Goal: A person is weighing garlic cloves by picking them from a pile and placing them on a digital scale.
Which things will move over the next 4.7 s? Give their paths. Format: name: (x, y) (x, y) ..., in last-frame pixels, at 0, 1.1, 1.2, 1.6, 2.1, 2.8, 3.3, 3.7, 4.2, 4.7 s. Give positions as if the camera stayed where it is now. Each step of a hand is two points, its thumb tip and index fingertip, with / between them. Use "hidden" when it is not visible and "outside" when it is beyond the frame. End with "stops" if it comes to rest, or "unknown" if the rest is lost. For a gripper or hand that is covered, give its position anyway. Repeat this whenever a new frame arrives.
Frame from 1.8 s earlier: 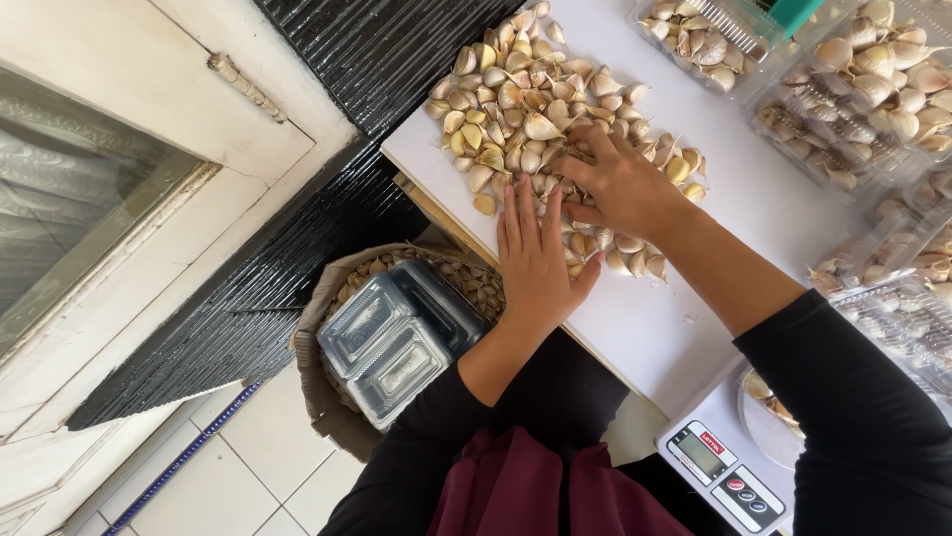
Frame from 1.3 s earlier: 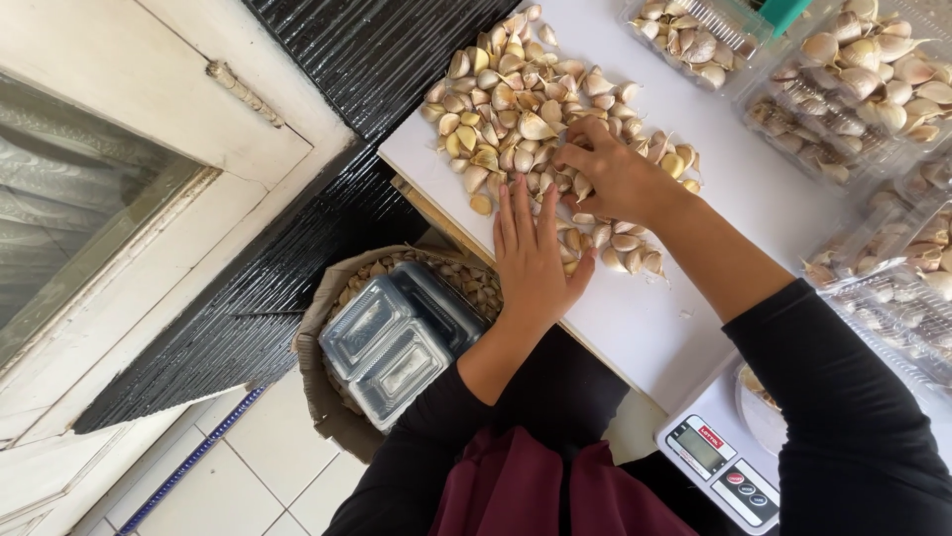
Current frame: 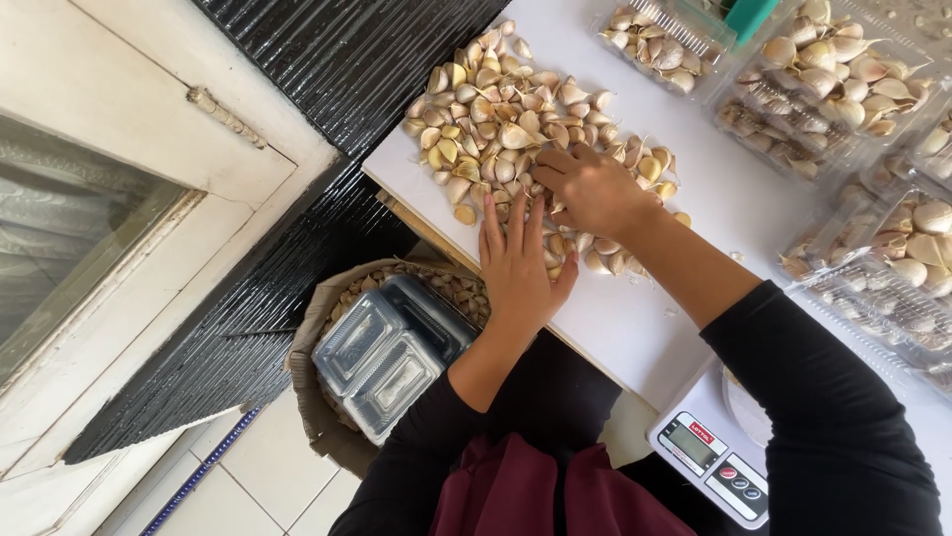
handful of garlic cloves: hidden hidden hidden (559, 171) (564, 171) (711, 220) outside outside (941, 424) (937, 425)
left hand: (572, 257)/(541, 199) (573, 257)/(543, 198) (573, 257)/(541, 197) (574, 259)/(539, 198) (575, 258)/(543, 201) (602, 277)/(588, 232) (836, 387)/(858, 360) (826, 440)/(841, 425) (850, 445)/(844, 430) (851, 429)/(843, 427)
right hand: (542, 217)/(541, 179) (539, 194)/(543, 165) (542, 200)/(544, 167) (549, 204)/(542, 171) (553, 180)/(543, 161) (679, 227)/(662, 208) (915, 394)/(881, 368) outside (922, 434)/(882, 418) (921, 436)/(883, 422)

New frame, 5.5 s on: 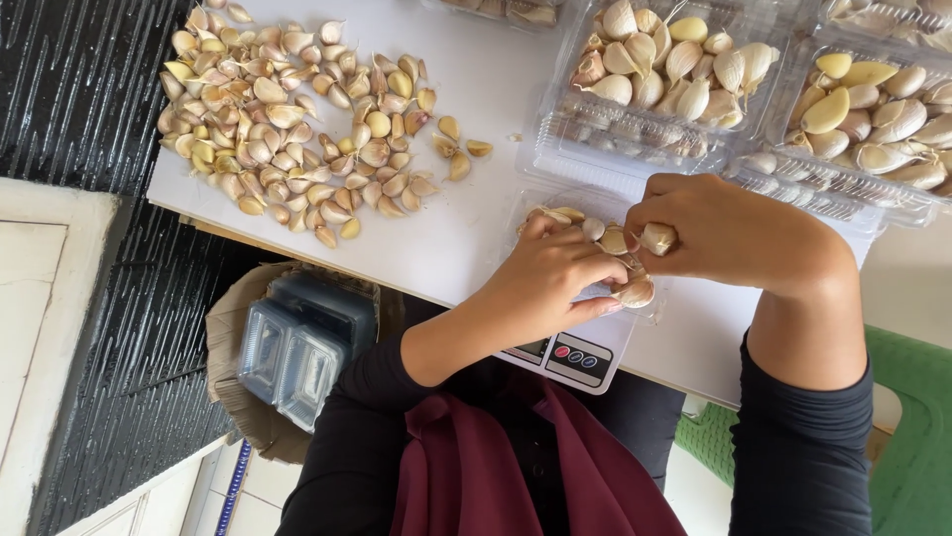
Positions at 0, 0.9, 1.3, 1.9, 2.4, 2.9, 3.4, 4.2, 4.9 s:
handful of garlic cloves: (653, 240) (654, 238) (654, 238) (648, 239) (648, 236) (647, 232) (642, 242) (625, 237) (646, 224)
left hand: (619, 296)/(617, 285) (637, 301)/(620, 291) (578, 276)/(580, 285) (594, 273)/(586, 289) (594, 262)/(619, 252) (607, 256)/(597, 260) (600, 265)/(592, 270) (596, 253)/(587, 241) (586, 258)/(599, 261)
right hand: (638, 258)/(641, 268) (633, 258)/(627, 253) (642, 252)/(626, 254) (630, 265)/(621, 257) (640, 253)/(629, 253) (639, 246)/(632, 250) (617, 267)/(613, 261) (601, 264)/(597, 245) (622, 246)/(620, 229)

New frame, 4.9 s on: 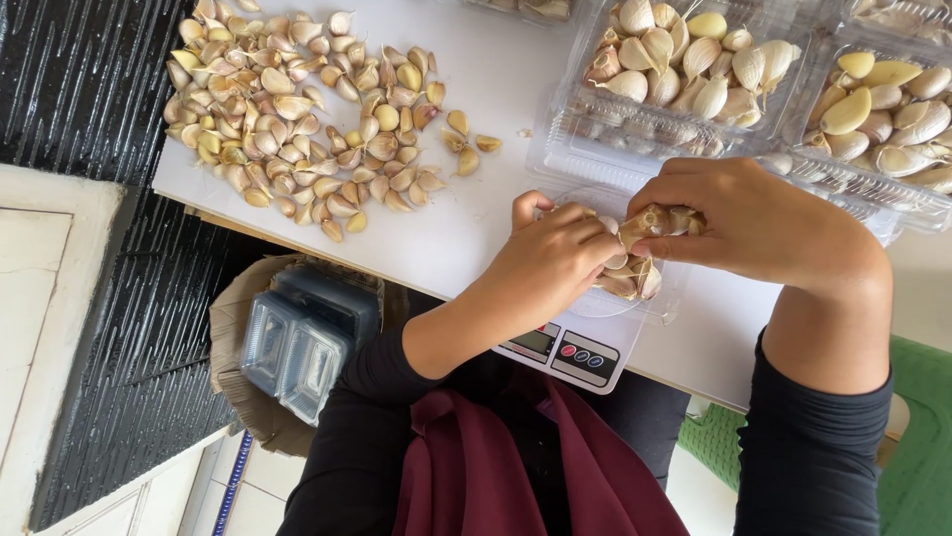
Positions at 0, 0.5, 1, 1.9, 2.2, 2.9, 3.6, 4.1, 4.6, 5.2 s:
handful of garlic cloves: (660, 223) (664, 222) (663, 222) (591, 247) (571, 248) (561, 252) (582, 232) (576, 239) (563, 247) hidden
left hand: (597, 256)/(610, 260) (609, 243)/(610, 249) (605, 244)/(602, 257) (525, 247)/(543, 238) (506, 248)/(519, 246) (517, 267)/(518, 252) (527, 263)/(527, 247) (535, 255)/(529, 247) (528, 255)/(533, 239) (535, 259)/(535, 237)
right hand: (635, 244)/(633, 227) (641, 246)/(637, 224) (650, 241)/(642, 221) (577, 270)/(568, 230) (557, 270)/(552, 232) (543, 262)/(542, 245) (580, 243)/(566, 217) (575, 253)/(553, 229) (558, 270)/(553, 233) (557, 260)/(553, 233)

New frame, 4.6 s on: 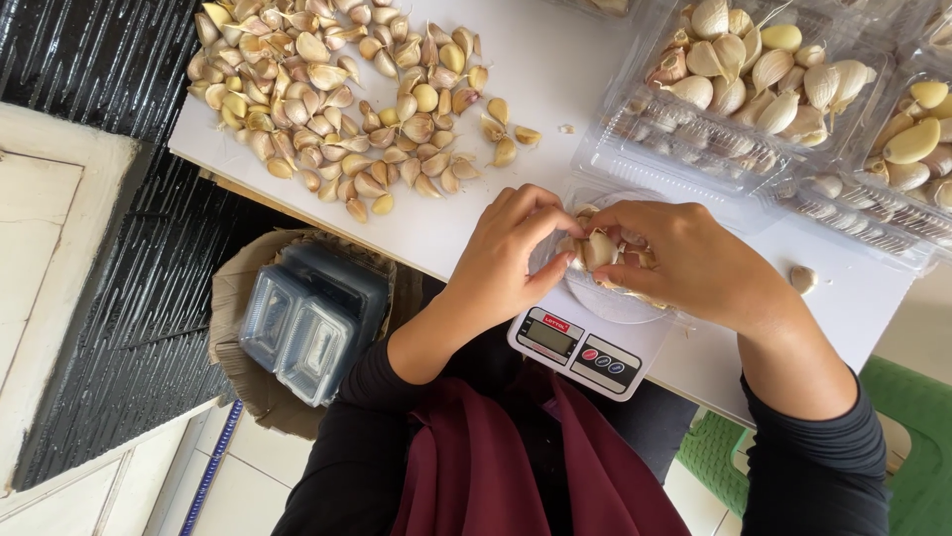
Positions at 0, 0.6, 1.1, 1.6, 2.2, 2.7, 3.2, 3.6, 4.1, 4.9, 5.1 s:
left hand: (567, 253)/(577, 238) (576, 258)/(580, 236) (596, 261)/(581, 233) (596, 260)/(575, 235) (573, 233)/(578, 213) (564, 236)/(581, 217) (595, 248)/(593, 230) (609, 261)/(606, 237) (613, 273)/(608, 254) (608, 262)/(604, 255) (598, 257)/(604, 251)
right hand: (598, 272)/(595, 233) (597, 261)/(595, 233) (637, 228)/(604, 197) (607, 234)/(591, 207) (624, 225)/(618, 220) (615, 221)/(608, 220) (638, 201)/(647, 211) (648, 242)/(618, 212) (639, 266)/(632, 245) (630, 251)/(618, 241) (650, 262)/(622, 254)

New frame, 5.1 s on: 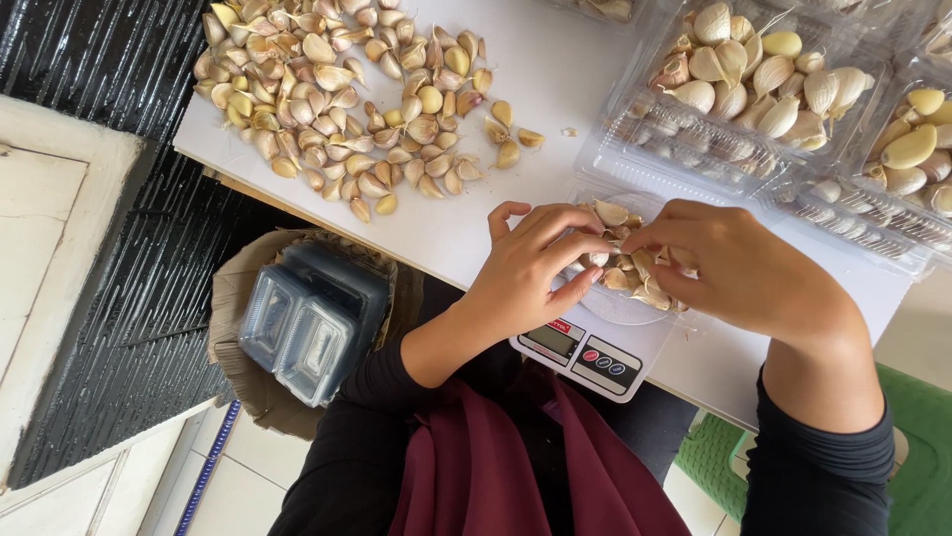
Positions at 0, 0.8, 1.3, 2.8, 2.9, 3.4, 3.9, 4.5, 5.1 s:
single garlic clove: (800, 282) (800, 282) (800, 282) hidden hidden hidden hidden (783, 292) (721, 281)
left hand: (598, 259)/(604, 253) (602, 262)/(597, 249) (595, 259)/(595, 251) (598, 252)/(597, 249) (597, 252)/(597, 252) (601, 264)/(615, 249) (625, 281)/(641, 256) (632, 288)/(641, 257) (617, 278)/(632, 248)
right hand: (650, 264)/(622, 256) (616, 275)/(614, 262) (621, 266)/(611, 274) (650, 246)/(656, 226) (642, 244)/(643, 226) (642, 239)/(639, 234) (733, 263)/(735, 237) (779, 303)/(776, 283) (711, 280)/(725, 273)

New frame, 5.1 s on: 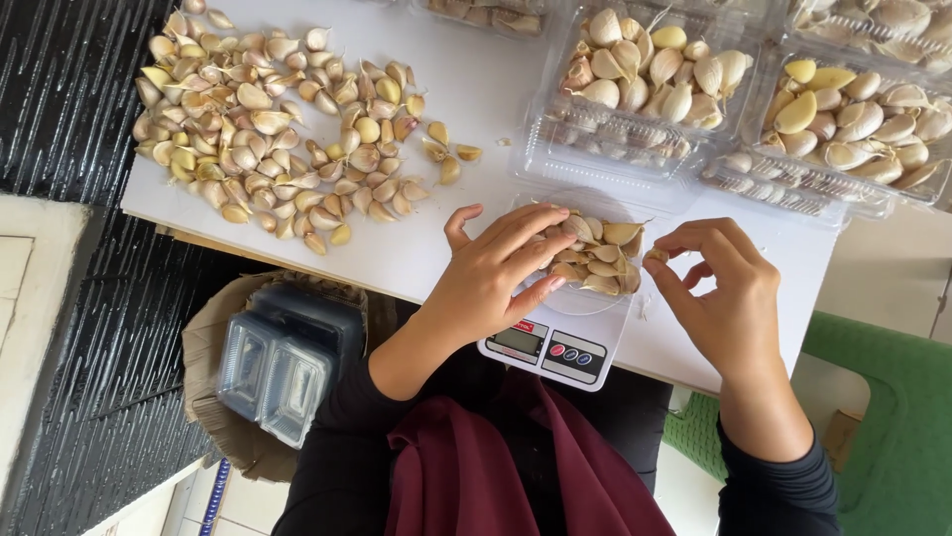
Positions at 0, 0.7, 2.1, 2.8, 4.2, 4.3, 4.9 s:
single garlic clove: (656, 256) (630, 254) hidden hidden hidden hidden hidden
left hand: (563, 269)/(572, 238) (539, 259)/(558, 220) (535, 257)/(560, 234) (572, 285)/(573, 281) (335, 211)/(314, 178) (338, 206)/(302, 174) (331, 217)/(306, 192)
right hand: (652, 258)/(662, 249) (636, 257)/(635, 247) (595, 267)/(585, 256) (610, 286)/(613, 257) (415, 242)/(375, 198) (397, 211)/(348, 159) (378, 169)/(364, 153)

